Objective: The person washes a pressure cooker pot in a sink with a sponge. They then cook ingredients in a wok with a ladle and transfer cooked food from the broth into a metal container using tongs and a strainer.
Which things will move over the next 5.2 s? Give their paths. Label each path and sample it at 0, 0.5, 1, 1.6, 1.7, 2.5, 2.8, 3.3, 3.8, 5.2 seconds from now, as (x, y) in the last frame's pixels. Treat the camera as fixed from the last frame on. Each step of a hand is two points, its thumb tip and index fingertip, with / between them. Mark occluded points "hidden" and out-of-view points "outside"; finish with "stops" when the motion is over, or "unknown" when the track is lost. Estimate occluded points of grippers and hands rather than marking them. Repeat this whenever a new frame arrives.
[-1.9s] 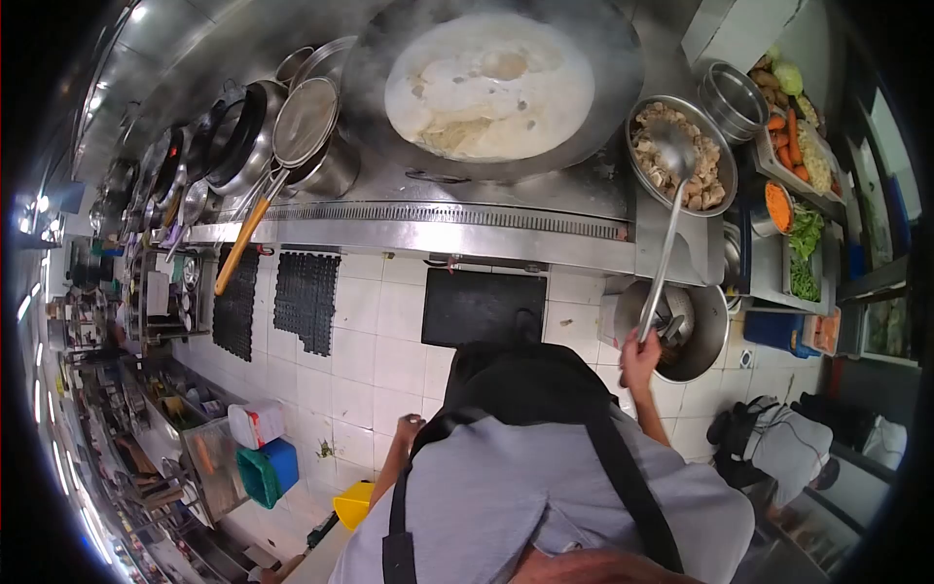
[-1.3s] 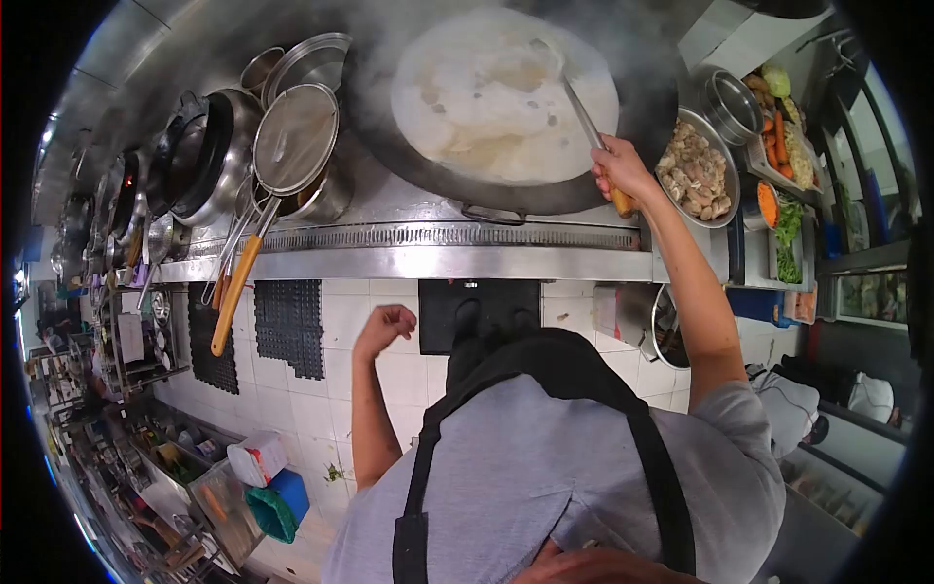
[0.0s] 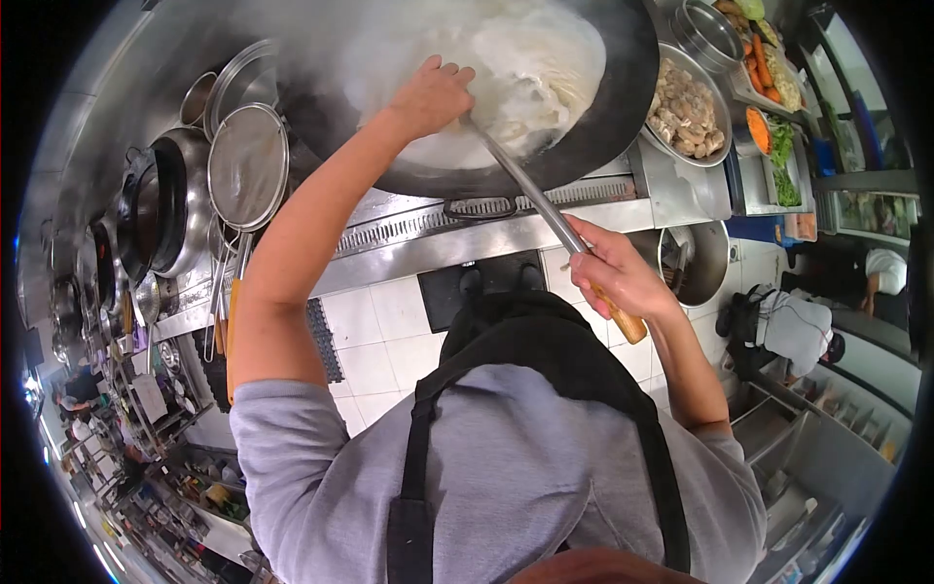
steel ladle with light wooden handle: (537, 197) (549, 209) (551, 192) (560, 163) (566, 150) (656, 212) (622, 202) (622, 218) stops
block of dried noodles: (449, 118) (439, 128) (436, 122) (443, 117) (468, 112) (468, 112) (468, 112) (468, 112) (468, 112) hidden
left hand: (448, 101)/(456, 106) (452, 97)/(456, 96) (470, 328)/(469, 324) (529, 241)/(538, 240) (536, 240)/(546, 240) (450, 328)/(448, 327) (321, 315)/(317, 311) (393, 340)/(391, 326) (429, 302)/(426, 296) (439, 434)/(433, 424)
right hand: (575, 262)/(558, 222) (591, 274)/(567, 234) (595, 255)/(577, 219) (617, 248)/(610, 203) (620, 246)/(618, 202) (652, 294)/(660, 276) (623, 255)/(635, 236) (630, 324)/(637, 318) (605, 410)/(601, 412) (594, 353)/(596, 354)

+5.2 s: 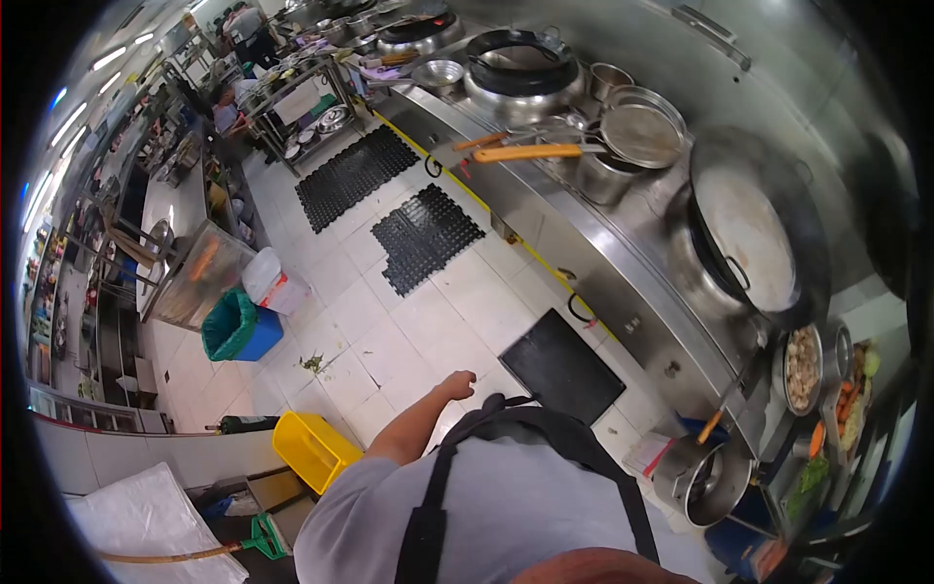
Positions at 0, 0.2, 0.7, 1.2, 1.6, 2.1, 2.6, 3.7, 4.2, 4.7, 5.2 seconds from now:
left hand: (470, 391)/(474, 381) (418, 350)/(419, 340) (361, 360)/(358, 361) (321, 277)/(321, 278) (288, 161)/(287, 162) (292, 169)/(292, 171) (296, 114)/(297, 116) (333, 44)/(337, 46) (354, 26)/(359, 23) (380, 27)/(380, 27) (365, 22)/(368, 18)
right hand: (604, 480)/(603, 483) (570, 421)/(572, 425) (452, 249)/(455, 254) (319, 116)/(318, 119) (359, 36)/(369, 36) (379, 35)/(384, 34) (390, 23)/(391, 24) (374, 18)/(382, 10) (372, 40)/(383, 35) (371, 43)/(381, 39) (365, 26)/(370, 26)

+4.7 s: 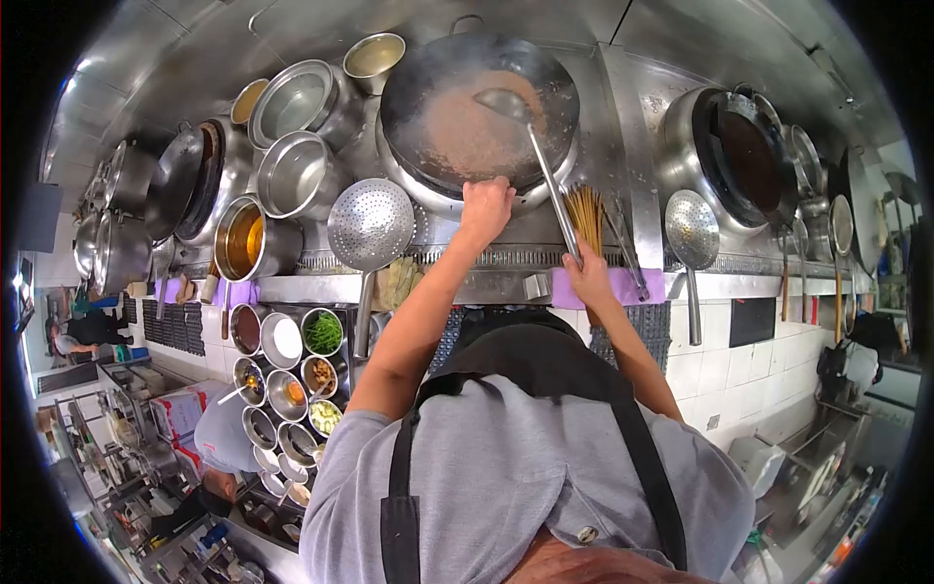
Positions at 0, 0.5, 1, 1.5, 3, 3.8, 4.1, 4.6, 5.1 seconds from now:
steel ladle with reddish-brown handle: (547, 175) (556, 175) (530, 170) (282, 235) (529, 168) (519, 166) stops
steel ladle with dark handle: (804, 277) (804, 277) (804, 277) (804, 277) (804, 277) (803, 286) (809, 263) (785, 166) (262, 250)
left hand: (512, 192)/(505, 191) (490, 215)/(487, 195) (401, 339)/(395, 330) (400, 361)/(395, 347) (435, 324)/(441, 305) (511, 400)/(509, 399) (528, 398)/(527, 401) (486, 389)/(486, 393) (426, 414)/(428, 414)
right hand: (569, 257)/(575, 229) (573, 246)/(569, 232) (561, 236)/(543, 221) (303, 270)/(297, 265) (559, 227)/(564, 200) (796, 300)/(808, 293) (797, 292)/(800, 291) (765, 254)/(763, 229) (295, 270)/(303, 269)

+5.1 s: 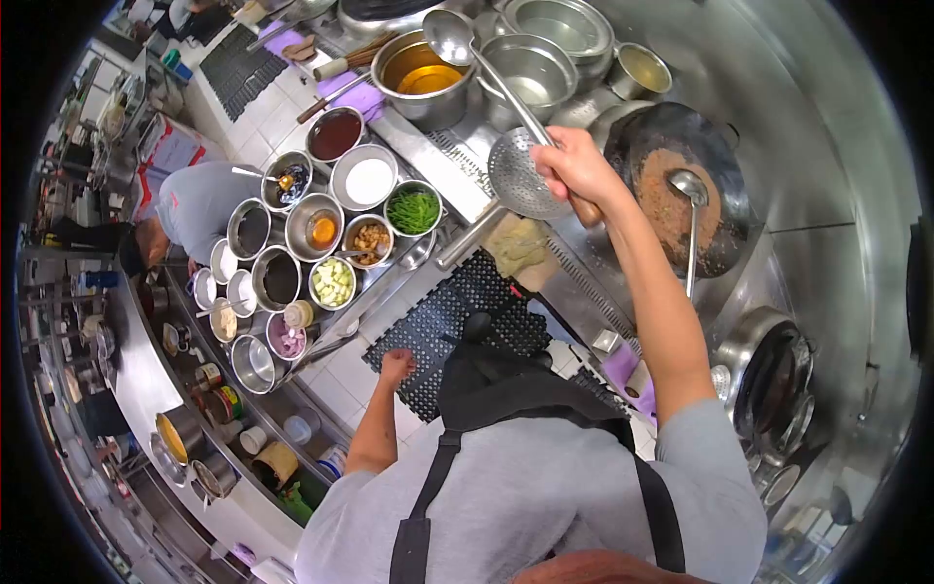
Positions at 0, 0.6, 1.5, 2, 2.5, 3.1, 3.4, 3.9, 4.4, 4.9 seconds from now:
steel ladle with dark handle: (514, 102) (444, 86) (737, 273) (746, 319) (764, 353) (758, 325) (747, 429) (751, 494) (755, 481) (745, 491)
left hand: (411, 355)/(412, 356) (404, 364)/(407, 367) (438, 323)/(437, 328) (448, 328)/(445, 335) (468, 318)/(465, 322) (470, 340)/(466, 343) (485, 345)/(481, 347) (521, 371)/(516, 371) (501, 384)/(496, 381) (491, 362)/(488, 361)
right hand: (537, 155)/(544, 163) (482, 117)/(480, 122) (717, 346)/(703, 318) (722, 391)/(715, 365) (732, 410)/(729, 386) (710, 369)/(726, 353) (682, 464)/(698, 456) (720, 504)/(728, 504) (733, 492)/(737, 492) (683, 318)/(701, 300)

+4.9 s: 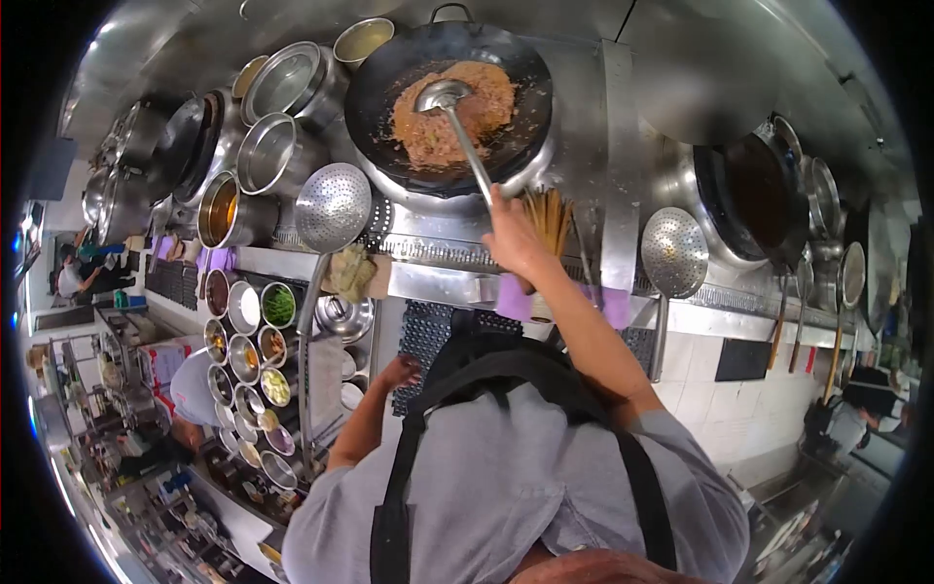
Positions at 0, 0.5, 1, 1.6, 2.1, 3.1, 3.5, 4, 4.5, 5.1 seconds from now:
steel ladle with reddish-brown handle: (473, 158) (494, 132) (462, 117) (503, 190) (500, 225) (465, 125) (461, 167) (482, 189) stops
metal tongs: (588, 263) (588, 263) (588, 263) (588, 263) (588, 263) (588, 263) (588, 263) (591, 253) (621, 283) (764, 403)
left hand: (418, 369)/(420, 368) (379, 326)/(382, 325) (443, 193)/(436, 191) (438, 191)/(431, 193) (441, 191)/(434, 192) (438, 190)/(431, 192) (438, 191)/(432, 192) (434, 281)/(438, 270) (521, 282)/(520, 265) (687, 447)/(682, 449)
right hand: (491, 224)/(503, 187) (484, 171)/(498, 158) (467, 159)/(468, 147) (525, 281)/(533, 244) (535, 296)/(539, 255) (477, 162)/(477, 148) (489, 232)/(489, 191) (593, 294)/(605, 283) (611, 336)/(628, 322) (745, 434)/(741, 432)

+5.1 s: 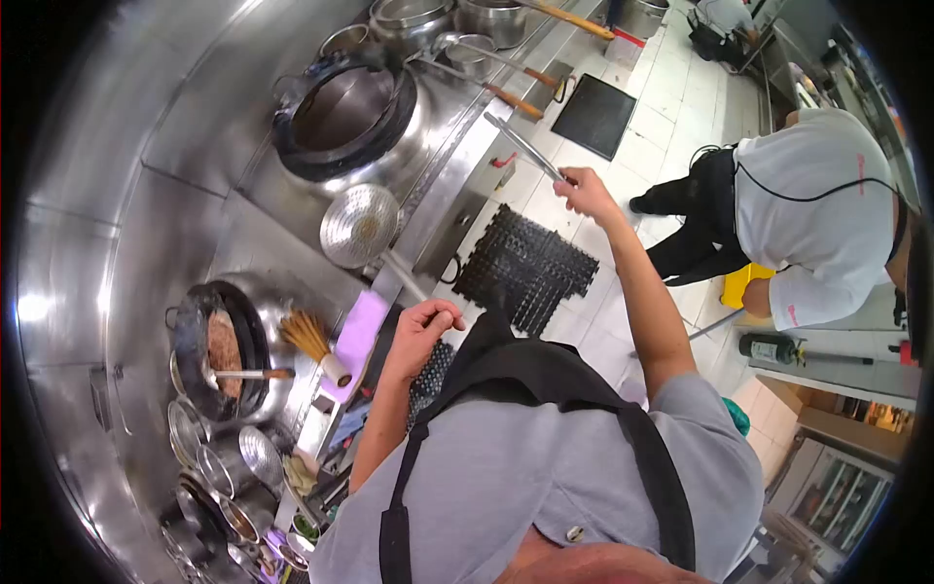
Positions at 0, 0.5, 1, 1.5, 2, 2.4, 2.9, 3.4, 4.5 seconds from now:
metal tongs: (528, 149) (539, 53) outside (680, 19) (726, 42) (729, 51) (715, 26) (720, 30) (725, 35)
left hand: (452, 314)/(458, 318) (528, 150)/(523, 147) (586, 51)/(582, 49) outside outside outside outside outside (662, 9)/(660, 10)
right hand: (556, 186)/(558, 189) (573, 76)/(568, 70) (681, 19)/(676, 17) (691, 35)/(690, 39) (722, 47)/(722, 50) (726, 56)/(726, 57) (720, 33)/(721, 36) (723, 34)/(727, 36) (727, 35)/(731, 40)

